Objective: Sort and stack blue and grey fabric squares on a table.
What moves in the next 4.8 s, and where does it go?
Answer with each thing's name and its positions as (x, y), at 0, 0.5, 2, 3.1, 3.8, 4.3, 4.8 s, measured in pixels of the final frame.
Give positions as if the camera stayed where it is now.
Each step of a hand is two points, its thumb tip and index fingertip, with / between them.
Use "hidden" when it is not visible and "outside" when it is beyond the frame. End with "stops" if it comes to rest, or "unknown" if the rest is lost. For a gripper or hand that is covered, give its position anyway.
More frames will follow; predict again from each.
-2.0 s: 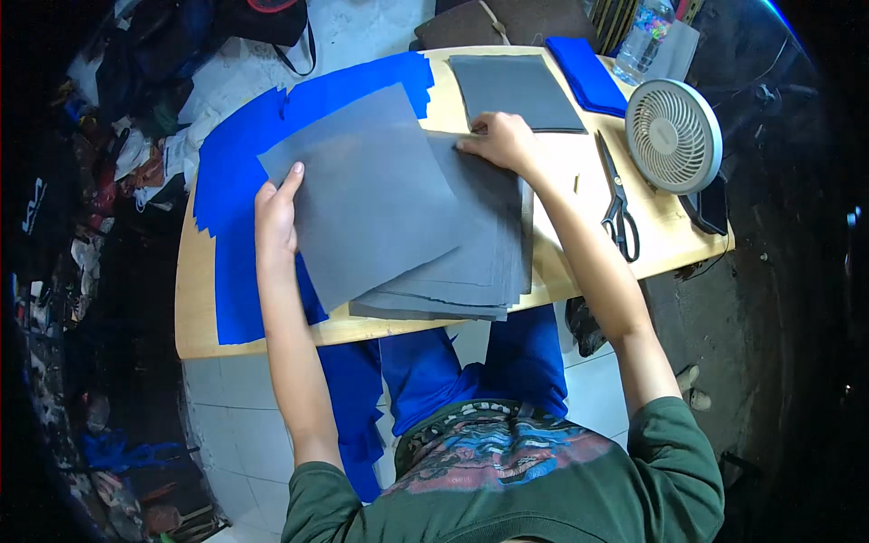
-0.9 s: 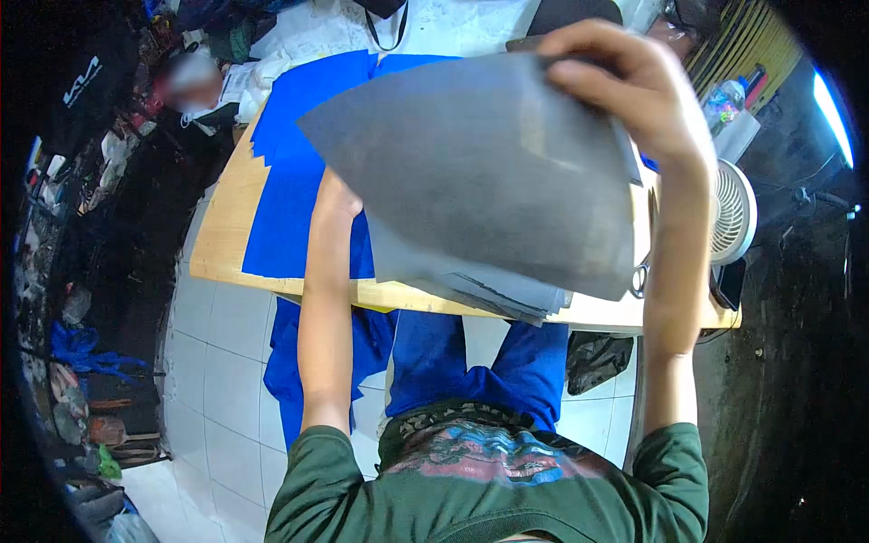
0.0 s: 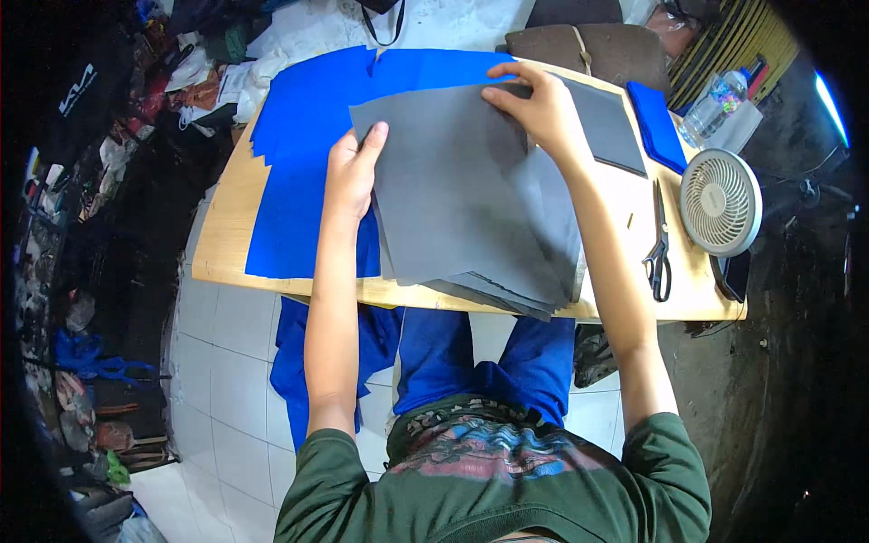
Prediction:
bunch of grey fabric squares: (437, 190) (409, 165) (314, 216) (307, 201) (288, 161) (292, 219) (305, 209)
grey fabric square: hidden (525, 231) (317, 211) (308, 200) hidden hidden hidden
grey fabric square: hidden hidden (488, 226) (488, 226) (488, 226) (488, 226) (499, 209)
left hand: (377, 119)/(393, 113) (323, 123)/(331, 118) (252, 185)/(264, 180) (239, 171)/(242, 163) (229, 155)/(225, 143) (237, 204)/(243, 202) (249, 201)/(254, 196)
right hand: (486, 90)/(494, 72) (525, 132)/(536, 128) (301, 141)/(297, 134) (277, 138)/(272, 123) (267, 96)/(265, 82) (469, 123)/(484, 107) (512, 127)/(514, 112)

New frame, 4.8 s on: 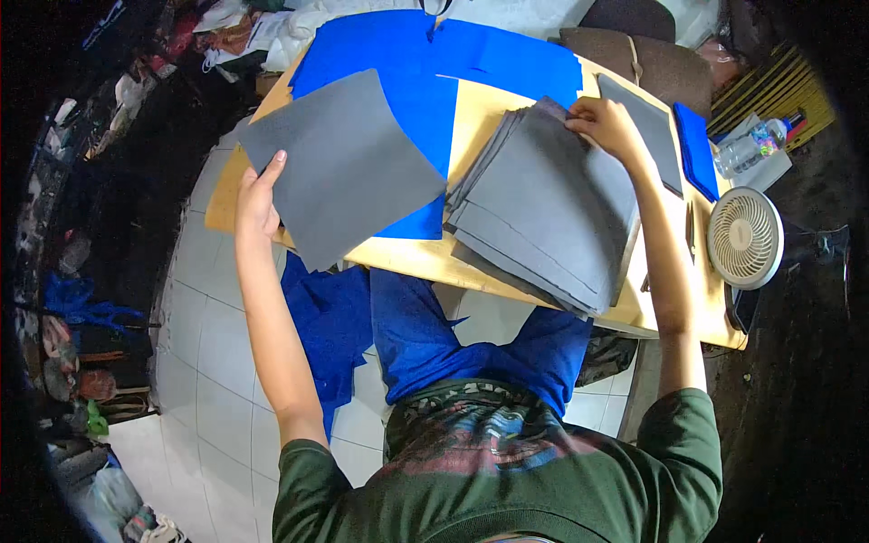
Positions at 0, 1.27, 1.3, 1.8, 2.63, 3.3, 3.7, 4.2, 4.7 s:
bunch of grey fabric squares: (342, 166) (347, 175) (346, 176) (341, 162) (294, 138) (310, 140) (314, 142) (322, 158) (326, 156)
grey fabric square: (550, 201) (348, 170) (347, 171) (333, 160) hidden hidden hidden hidden hidden
left hand: (282, 148)/(286, 143) (276, 148)/(284, 142) (274, 148)/(282, 142) (274, 147)/(276, 138) (243, 159)/(233, 150) (237, 152)/(240, 144) (255, 147)/(249, 138) (267, 151)/(257, 139) (267, 156)/(258, 141)
right hand: (569, 122)/(573, 107) (293, 108)/(286, 84) (299, 102)/(291, 76) (339, 72)/(351, 52) (346, 103)/(352, 95) (372, 130)/(371, 106) (371, 125)/(378, 101) (555, 125)/(567, 113) (570, 133)/(573, 123)

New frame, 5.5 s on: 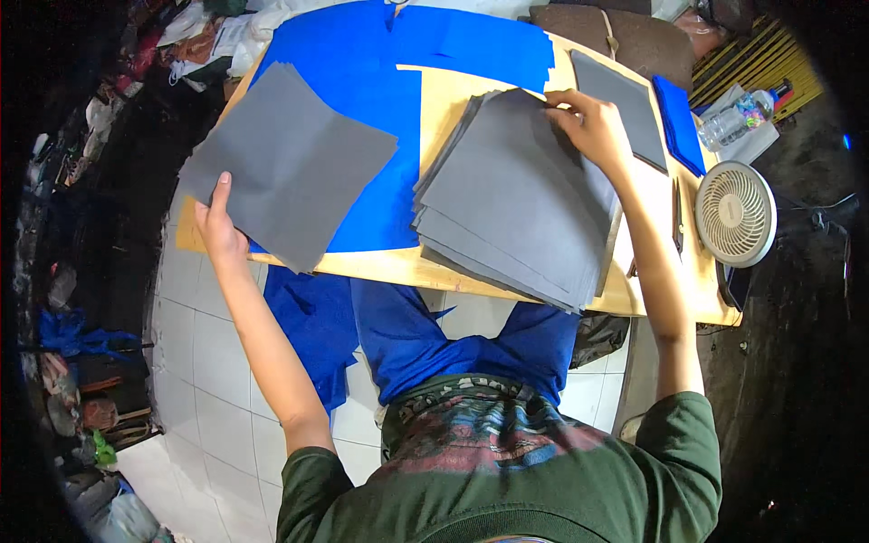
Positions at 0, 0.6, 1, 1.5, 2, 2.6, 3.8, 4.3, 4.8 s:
bunch of grey fabric squares: (287, 166) (288, 163) (289, 164) (274, 178) (305, 177) (308, 176) (322, 199) (282, 211) (303, 185)
grey fabric square: (523, 193) (521, 197) (519, 202) (359, 148) (313, 172) (309, 163) (256, 136) (327, 159) (310, 176)
left hand: (228, 170)/(221, 156) (228, 168)/(217, 152) (230, 167)/(220, 153) (216, 166)/(233, 154) (225, 163)/(239, 154) (209, 170)/(239, 158) (205, 173)/(235, 154) (205, 171)/(234, 156) (220, 169)/(230, 156)
right hand: (553, 109)/(553, 95) (523, 121)/(528, 98) (550, 123)/(531, 107) (318, 40)/(291, 30) (236, 131)/(211, 131) (234, 114)/(211, 107) (217, 129)/(223, 135) (246, 145)/(237, 143) (211, 146)/(203, 132)

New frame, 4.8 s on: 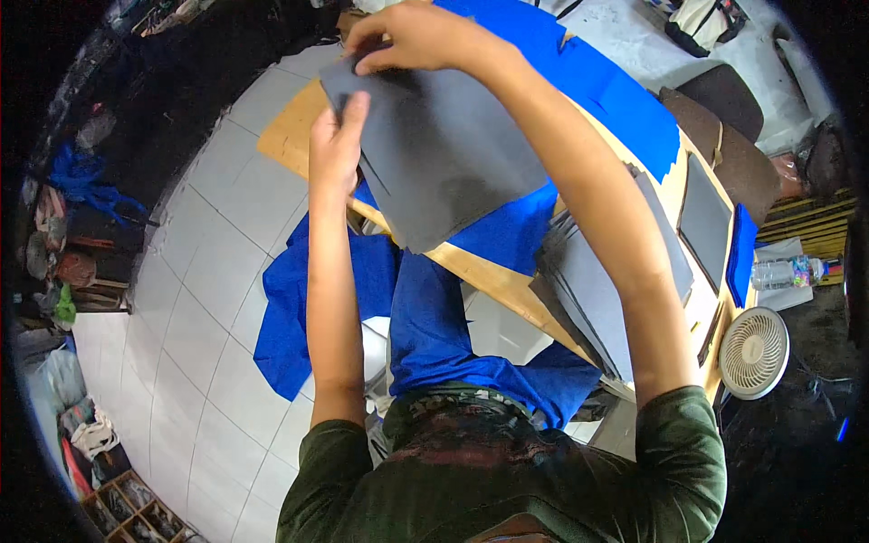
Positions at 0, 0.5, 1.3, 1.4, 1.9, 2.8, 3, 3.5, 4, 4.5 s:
bunch of grey fabric squares: (434, 156) (427, 109) (535, 64) (547, 67) (642, 107) (686, 215) (683, 216) hidden hidden hidden
small stack of grey fabric squares: (705, 220) (705, 220) (705, 220) (705, 220) (705, 220) (705, 220) (699, 227) (697, 221) (753, 211) (752, 208)
grey fabric square: (445, 152) (430, 106) hidden hidden hidden hidden hidden hidden hidden hidden
left hand: (355, 93)/(365, 85) (344, 79)/(350, 65) (488, 87)/(479, 52) (495, 89)/(488, 54) (621, 84)/(614, 67) (677, 174)/(667, 168) (675, 172)/(668, 167) (675, 168)/(669, 162) (726, 159)/(726, 149) (739, 162)/(733, 151)
right hand: (363, 64)/(356, 45) (480, 76)/(479, 63) (612, 78)/(601, 61) (617, 83)/(609, 69) (701, 123)/(691, 125) (712, 236)/(712, 234) (714, 236)/(714, 233) (716, 226)/(716, 226) (758, 231)/(758, 229) (753, 227)/(751, 223)

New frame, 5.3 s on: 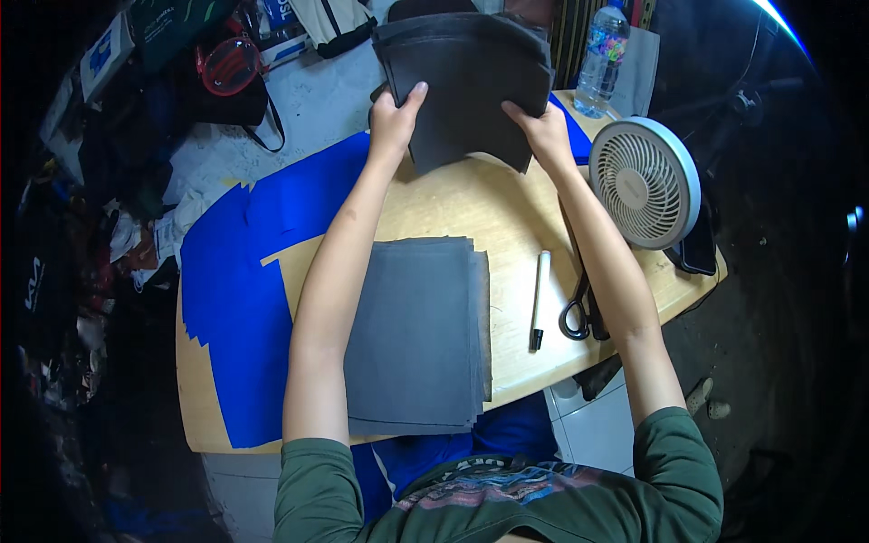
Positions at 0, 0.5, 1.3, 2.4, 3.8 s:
small stack of grey fabric squares: (466, 92) (462, 101) (477, 101) (443, 168) (443, 168)
grey fabric square: (409, 334) (409, 334) (409, 334) (409, 334) (281, 353)
left hand: (422, 85)/(418, 85) (415, 52)/(386, 29) (425, 47)/(422, 35) (389, 124)/(380, 131) (224, 348)/(231, 331)
right hand: (502, 103)/(504, 98) (502, 115)/(505, 106) (504, 104)/(505, 101) (482, 130)/(500, 119) (388, 232)/(399, 206)

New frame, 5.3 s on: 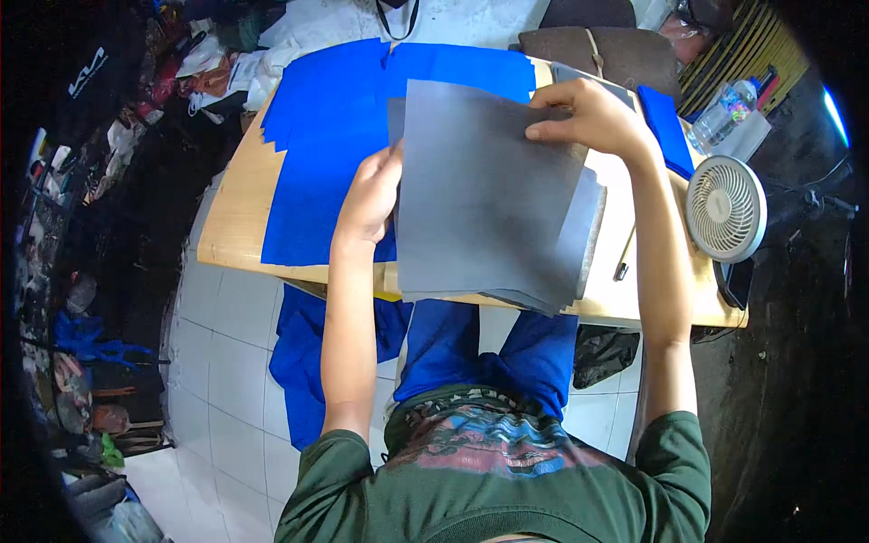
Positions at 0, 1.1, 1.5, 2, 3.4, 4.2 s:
grey fabric square: (399, 190) (461, 190) (419, 171) (345, 198) (322, 192) (312, 152)
grey fabric square: hidden (563, 235) (563, 235) (519, 207) (281, 189) (277, 150)
left hand: (408, 138)/(430, 145) (401, 108)/(407, 124) (333, 110)/(341, 112) (265, 168)/(276, 165) (247, 167)/(254, 160) (268, 201)/(263, 180)
right hand: (534, 130)/(534, 106) (534, 101)/(531, 86) (547, 86)/(549, 82) (560, 155)/(563, 146) (302, 111)/(306, 105) (307, 73)/(312, 65)

